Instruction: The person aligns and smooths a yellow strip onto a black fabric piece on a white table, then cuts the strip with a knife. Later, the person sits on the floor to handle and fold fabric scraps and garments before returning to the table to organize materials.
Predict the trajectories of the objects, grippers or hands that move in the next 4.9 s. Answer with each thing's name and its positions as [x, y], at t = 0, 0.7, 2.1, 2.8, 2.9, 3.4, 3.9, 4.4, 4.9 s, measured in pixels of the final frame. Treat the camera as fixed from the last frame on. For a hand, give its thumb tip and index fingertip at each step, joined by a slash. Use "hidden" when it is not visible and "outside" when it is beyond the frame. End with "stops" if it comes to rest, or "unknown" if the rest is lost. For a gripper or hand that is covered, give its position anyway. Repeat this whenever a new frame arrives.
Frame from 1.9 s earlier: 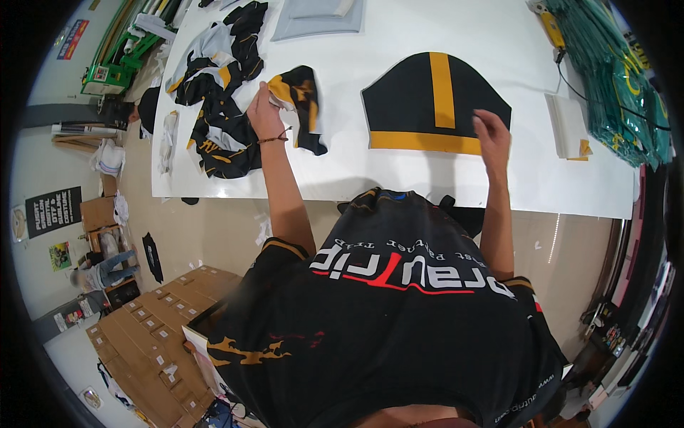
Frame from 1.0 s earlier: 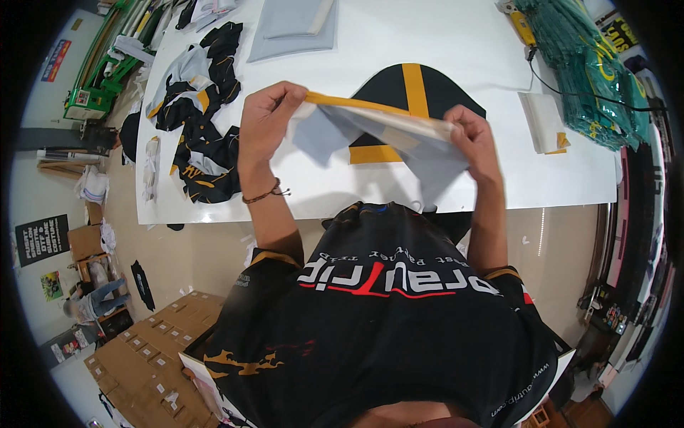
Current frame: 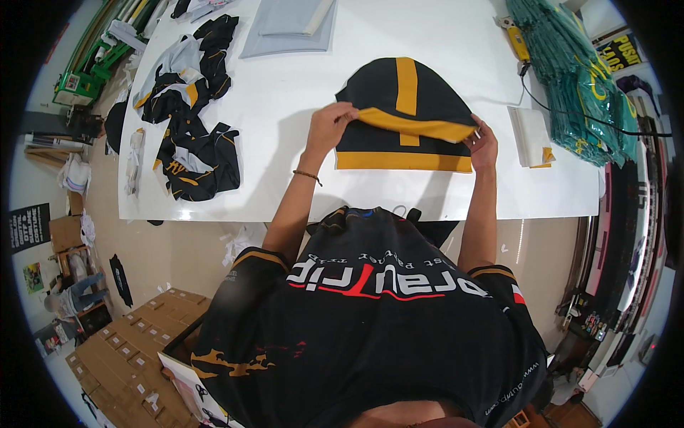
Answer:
black sleeve panel with yellow stripe and cuff: [406, 98] [404, 118] [402, 126] stops
left hand: [351, 113]/[354, 111] [345, 150]/[350, 146] [301, 142]/[294, 136] [262, 153]/[243, 153] stops
right hand: [481, 124]/[473, 115] [466, 144]/[470, 141] [382, 156]/[382, 151] [347, 160]/[354, 156] [346, 160]/[354, 157] [352, 151]/[353, 152] [342, 164]/[350, 158] [353, 151]/[353, 150] [346, 162]/[352, 157]

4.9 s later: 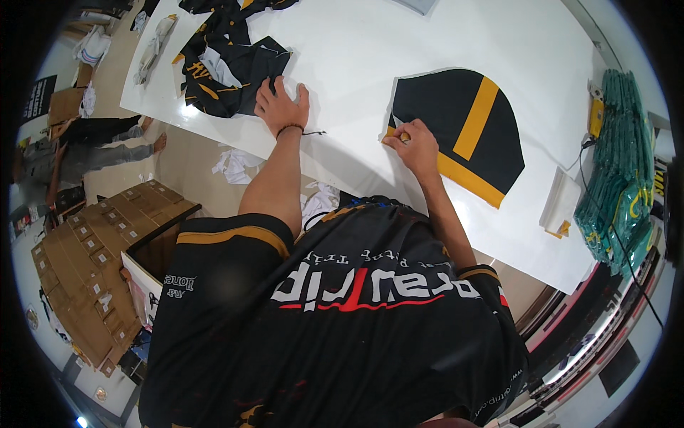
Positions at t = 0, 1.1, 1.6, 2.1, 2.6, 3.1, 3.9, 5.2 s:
right hand: [391, 138]/[399, 135] [403, 131]/[404, 130] [393, 136]/[400, 134] [395, 136]/[401, 136] [403, 130]/[406, 129] [391, 137]/[399, 133] [391, 136]/[400, 134] [407, 130]/[406, 131]

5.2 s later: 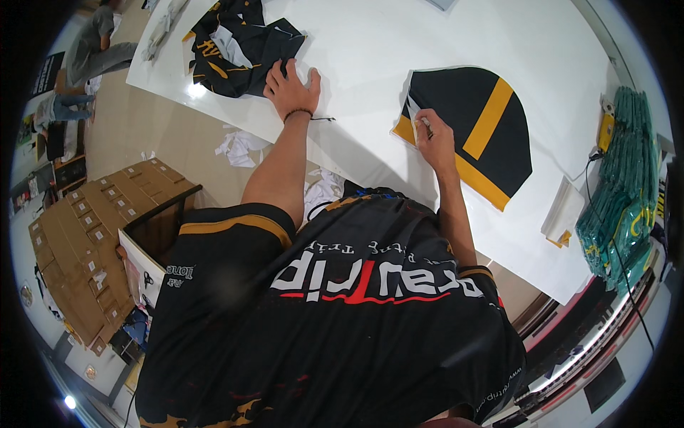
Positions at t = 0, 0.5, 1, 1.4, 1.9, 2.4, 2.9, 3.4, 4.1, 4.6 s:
right hand: [418, 123]/[417, 124] [402, 130]/[412, 129] [412, 128]/[415, 127] [406, 126]/[414, 125] [411, 129]/[414, 129] [416, 123]/[419, 122] [402, 131]/[411, 130] [418, 124]/[416, 122] [415, 123]/[417, 123] [404, 130]/[412, 127]

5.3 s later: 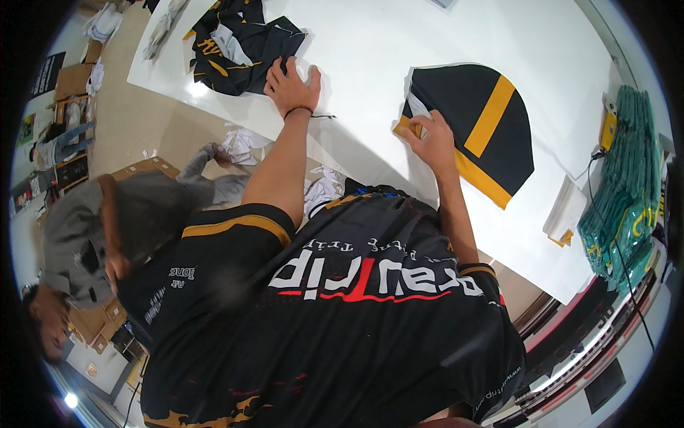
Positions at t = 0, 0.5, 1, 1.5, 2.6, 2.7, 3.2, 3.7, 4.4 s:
right hand: [411, 126]/[415, 126] [420, 120]/[422, 120] [403, 129]/[414, 125] [415, 124]/[419, 123] [409, 125]/[416, 123] [413, 123]/[417, 122] [422, 123]/[430, 113] [427, 123]/[426, 110] [404, 105]/[431, 78]

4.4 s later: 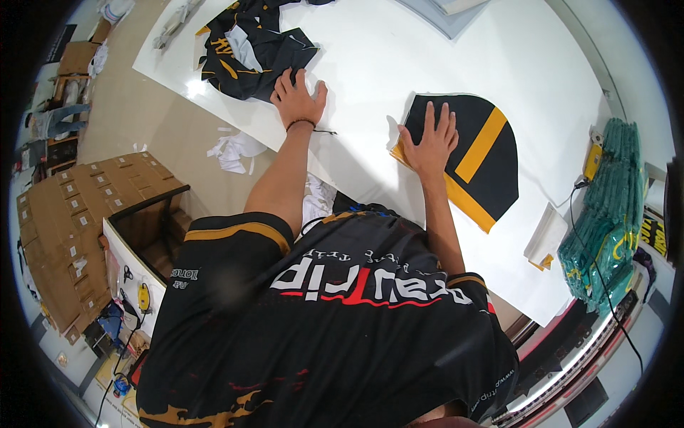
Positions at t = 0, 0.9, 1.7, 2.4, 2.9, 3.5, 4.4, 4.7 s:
left hand: [321, 85]/[302, 71] [321, 85]/[302, 71] [327, 85]/[308, 71] [329, 84]/[312, 72] [325, 100]/[320, 84] [224, 194]/[227, 201] [191, 192]/[195, 195] [162, 177]/[169, 179]
right hand: [402, 129]/[430, 105] [409, 124]/[435, 105] [346, 164]/[358, 170] [348, 146]/[362, 164] [378, 114]/[381, 151] [388, 107]/[391, 145] [157, 23]/[159, 27] [114, 70]/[119, 66]

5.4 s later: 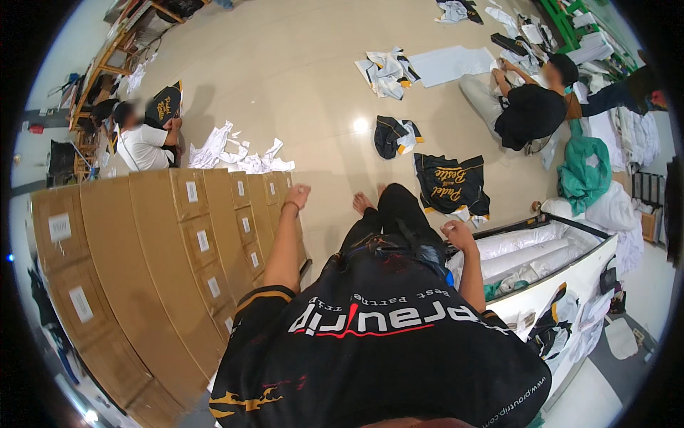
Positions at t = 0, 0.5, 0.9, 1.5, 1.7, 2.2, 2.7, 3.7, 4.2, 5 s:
black sleeve panel with yellow stripe and pale backing: hidden hidden hidden [395, 90] [395, 85] [392, 87] [381, 56] [378, 49] [379, 53] [375, 47]
left hand: [311, 189]/[307, 191] [306, 152]/[302, 156] [326, 92]/[320, 93] [352, 59]/[349, 59] [357, 59]/[354, 58] [359, 63]/[357, 62] [375, 54]/[374, 58] [357, 42]/[357, 46] [349, 38]/[351, 41] [344, 34]/[348, 36]
right hand: [442, 228]/[446, 228] [407, 131]/[407, 137] [380, 95]/[379, 97] [380, 95]/[383, 97] [385, 93]/[386, 94] [376, 95]/[380, 96] [379, 61]/[383, 60] [404, 52]/[410, 49] [415, 58]/[424, 54] [413, 55]/[417, 53]

